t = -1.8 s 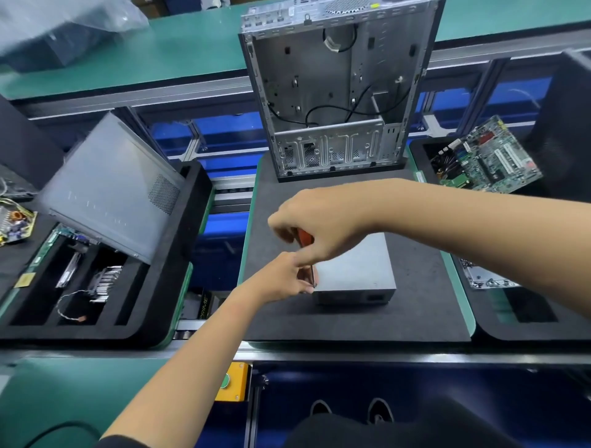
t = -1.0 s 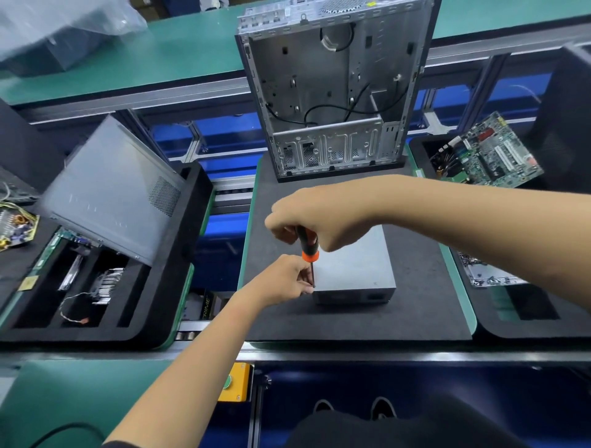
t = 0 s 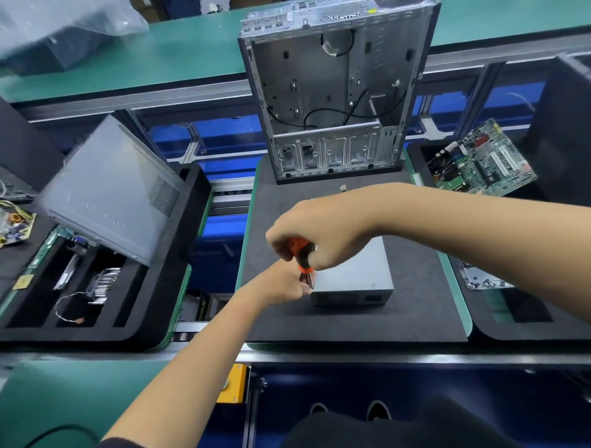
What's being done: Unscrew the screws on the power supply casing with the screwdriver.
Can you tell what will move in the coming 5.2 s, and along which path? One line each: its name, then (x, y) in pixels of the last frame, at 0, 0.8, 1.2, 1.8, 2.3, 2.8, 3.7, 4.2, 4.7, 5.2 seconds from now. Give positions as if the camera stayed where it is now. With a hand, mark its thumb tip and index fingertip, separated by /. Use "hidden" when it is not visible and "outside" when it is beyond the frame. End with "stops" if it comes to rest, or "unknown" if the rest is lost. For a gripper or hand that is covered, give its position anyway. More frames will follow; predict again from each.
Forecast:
orange and black screwdriver: (303, 260) (305, 250) (310, 255) (311, 256) (315, 251) (313, 253) (307, 249) (311, 251) (304, 255) (307, 254)
left hand: (306, 287)/(306, 283) (308, 294)/(306, 287) (311, 292)/(308, 287) (310, 291)/(307, 286) (318, 300)/(313, 276) (322, 297)/(320, 242) (313, 294)/(312, 286) (313, 296)/(310, 287) (314, 295)/(310, 286) (317, 292)/(312, 268)
right hand: (307, 259)/(291, 257) (302, 245)/(291, 235) (278, 231)/(294, 223) (279, 229)/(293, 221) (287, 224)/(309, 215) (293, 230)/(302, 223) (292, 239)/(300, 230) (318, 239)/(310, 248) (292, 249)/(292, 239) (291, 241)/(299, 232)

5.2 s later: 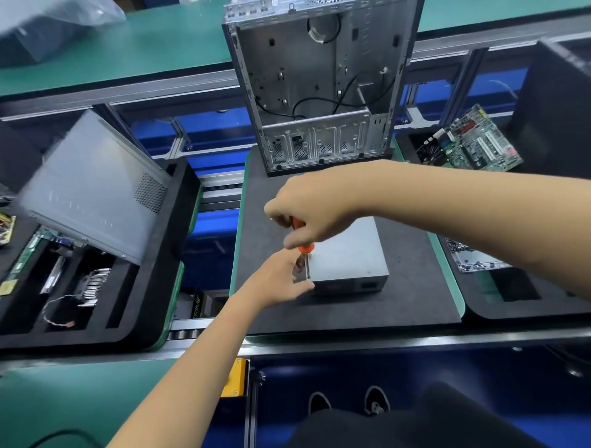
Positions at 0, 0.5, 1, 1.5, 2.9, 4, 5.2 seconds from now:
orange and black screwdriver: (304, 243) (310, 244) (309, 237) (313, 239) (301, 238) (322, 221) (381, 225)
left hand: (313, 282)/(308, 258) (323, 290)/(319, 227) (319, 291)/(322, 223) (319, 288)/(318, 229) (309, 278)/(305, 269) (307, 282)/(307, 279) (362, 267)/(367, 269)
right hand: (287, 231)/(294, 221) (289, 233)/(298, 220) (308, 233)/(297, 220) (290, 212)/(312, 213) (285, 236)/(291, 225) (321, 215)/(312, 208) (378, 219)/(379, 207)

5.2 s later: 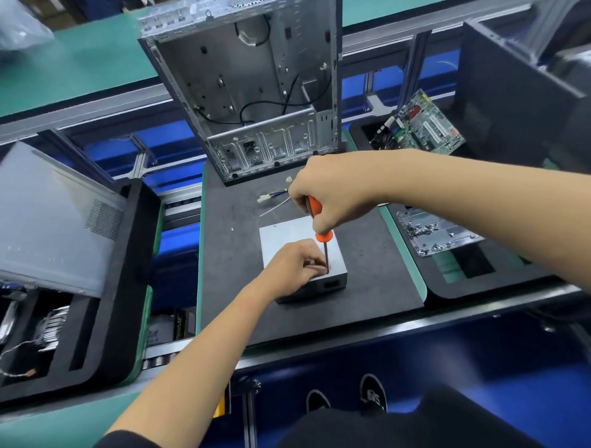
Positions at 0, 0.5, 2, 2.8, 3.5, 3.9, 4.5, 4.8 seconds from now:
orange and black screwdriver: (321, 228) (320, 226) (322, 241) (321, 239) (320, 243) (321, 246) (327, 241) (323, 245)
right hand: (317, 224)/(317, 211) (310, 203)/(327, 198) (330, 221)/(320, 244) (322, 231)/(304, 230) (328, 234)/(305, 238) (326, 236)/(309, 235) (340, 226)/(318, 241) (305, 229)/(308, 224)

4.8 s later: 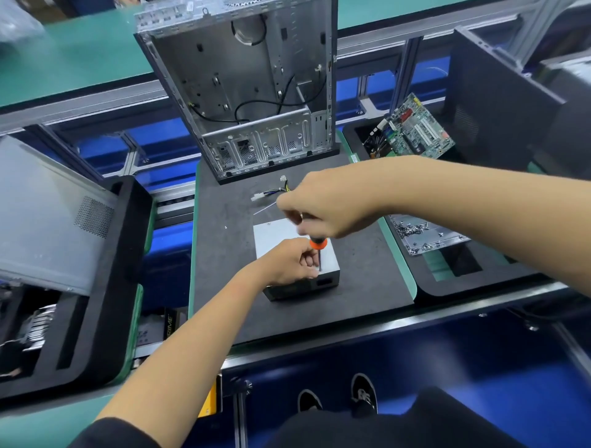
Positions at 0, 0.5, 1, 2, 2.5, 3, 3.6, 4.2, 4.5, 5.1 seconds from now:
orange and black screwdriver: (318, 241) (325, 235) (314, 240) (306, 240) (319, 237) (315, 237) (319, 240) (313, 241) (326, 215) (322, 233)
right hand: (300, 225)/(303, 220) (329, 225)/(310, 225) (319, 233)/(300, 233) (294, 245)/(299, 234) (288, 214)/(310, 208) (315, 231)/(303, 233) (293, 224)/(313, 208) (308, 234)/(300, 232) (319, 211)/(313, 201) (316, 226)/(313, 214)

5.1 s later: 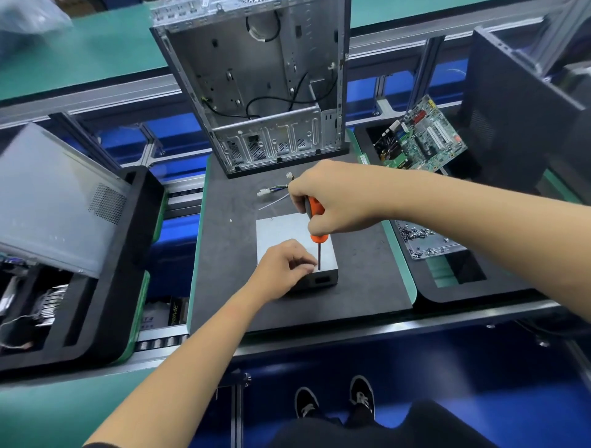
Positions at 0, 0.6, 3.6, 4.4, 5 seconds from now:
right hand: (312, 222)/(311, 211) (309, 211)/(331, 200) unknown

